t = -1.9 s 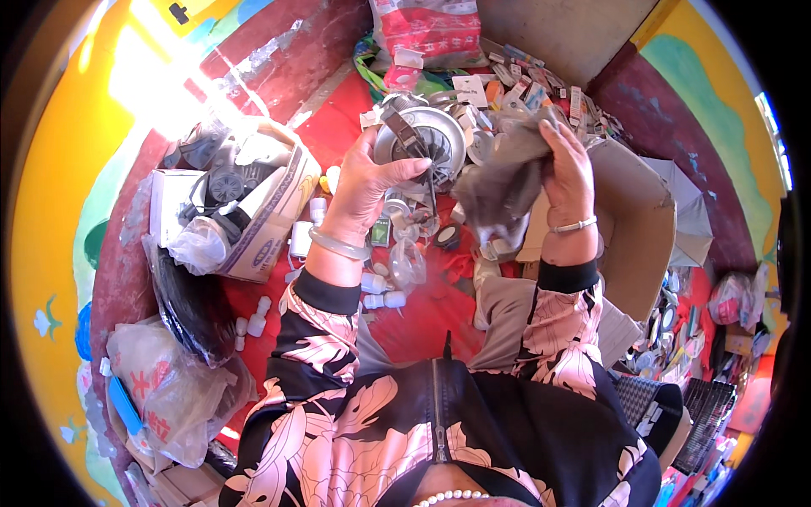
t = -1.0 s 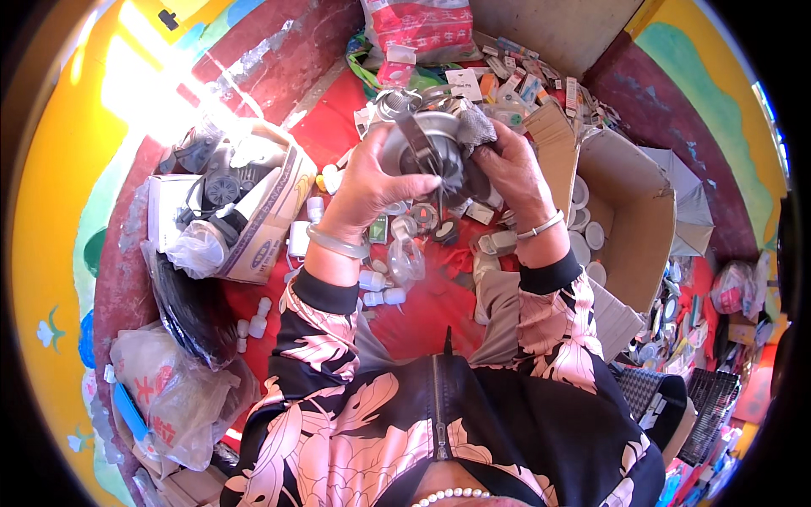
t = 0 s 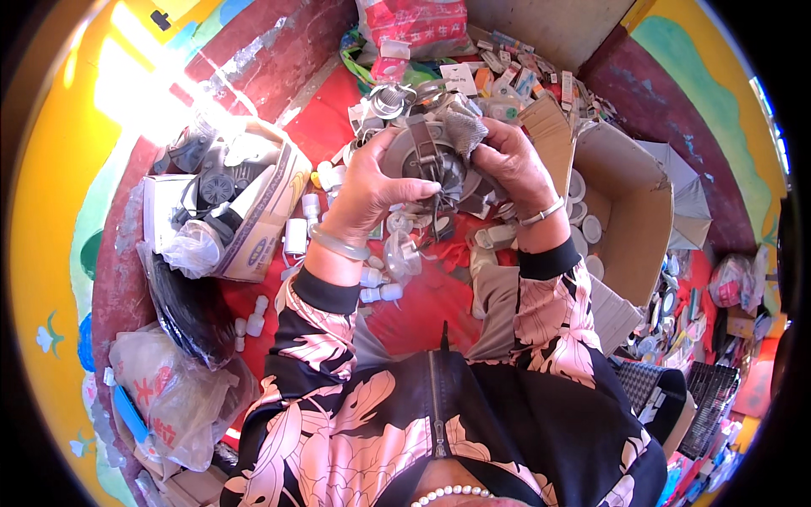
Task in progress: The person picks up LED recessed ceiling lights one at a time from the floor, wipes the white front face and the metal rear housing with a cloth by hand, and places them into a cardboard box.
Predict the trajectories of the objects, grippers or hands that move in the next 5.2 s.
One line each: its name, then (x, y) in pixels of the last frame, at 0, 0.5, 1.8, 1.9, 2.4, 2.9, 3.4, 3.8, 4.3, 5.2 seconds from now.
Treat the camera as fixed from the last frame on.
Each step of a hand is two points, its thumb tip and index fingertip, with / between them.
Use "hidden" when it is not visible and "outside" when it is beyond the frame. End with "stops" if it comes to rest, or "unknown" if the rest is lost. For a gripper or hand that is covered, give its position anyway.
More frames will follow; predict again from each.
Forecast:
round LED recessed light with finned metal housing: (428, 165) (403, 126) (402, 126) (395, 126) (422, 152) (423, 124) (430, 159) (427, 150) (439, 167) (395, 148)
gray-brown wiping cloth: (466, 139) (453, 161) (456, 147) (451, 146) (470, 131) (476, 128) (513, 125) (482, 137) (488, 138) (438, 184)
left hand: (434, 189)/(431, 131) (401, 150)/(383, 99) (397, 154)/(383, 107) (391, 151)/(372, 106) (431, 186)/(419, 125) (388, 149)/(395, 111) (403, 134)/(422, 134) (391, 127)/(417, 114) (412, 136)/(436, 128) (339, 126)/(372, 115)
right hand: (467, 146)/(450, 137) (449, 150)/(438, 137) (452, 150)/(438, 125) (446, 144)/(432, 127) (462, 134)/(450, 126) (472, 121)/(455, 116) (549, 106)/(530, 99) (474, 138)/(458, 121) (470, 139)/(460, 126) (439, 154)/(421, 143)

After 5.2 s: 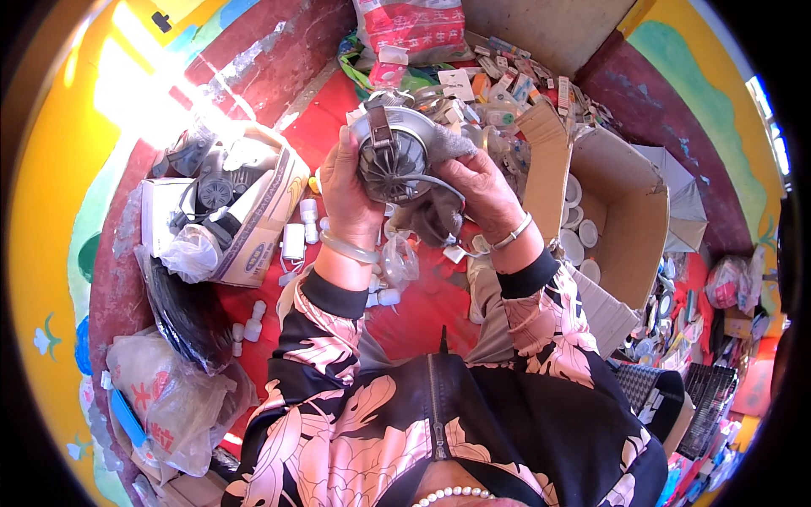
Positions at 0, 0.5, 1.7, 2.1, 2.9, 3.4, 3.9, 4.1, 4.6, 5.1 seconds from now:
round LED recessed light with finned metal housing: (395, 155) (364, 137) (422, 154) (422, 154) (406, 156) (410, 164) (402, 161) (399, 159) (416, 195) (430, 210)
gray-brown wiping cloth: (438, 190) (430, 192) (458, 154) (456, 151) (490, 152) (443, 141) (448, 157) (454, 164) (483, 160) (448, 187)
left hand: (340, 131)/(373, 121) (304, 130)/(339, 109) (435, 163)/(426, 151) (433, 161)/(422, 152) (376, 131)/(387, 140) (373, 125)/(400, 133) (365, 126)/(394, 130) (354, 124)/(386, 125) (410, 156)/(412, 166) (431, 180)/(424, 185)
right hand: (440, 161)/(421, 150) (431, 185)/(426, 167) (443, 146)/(441, 137) (440, 144)/(436, 137) (533, 114)/(519, 102) (460, 157)/(434, 137) (469, 159)/(445, 152) (473, 176)/(449, 170) (486, 147)/(474, 124) (455, 187)/(441, 177)

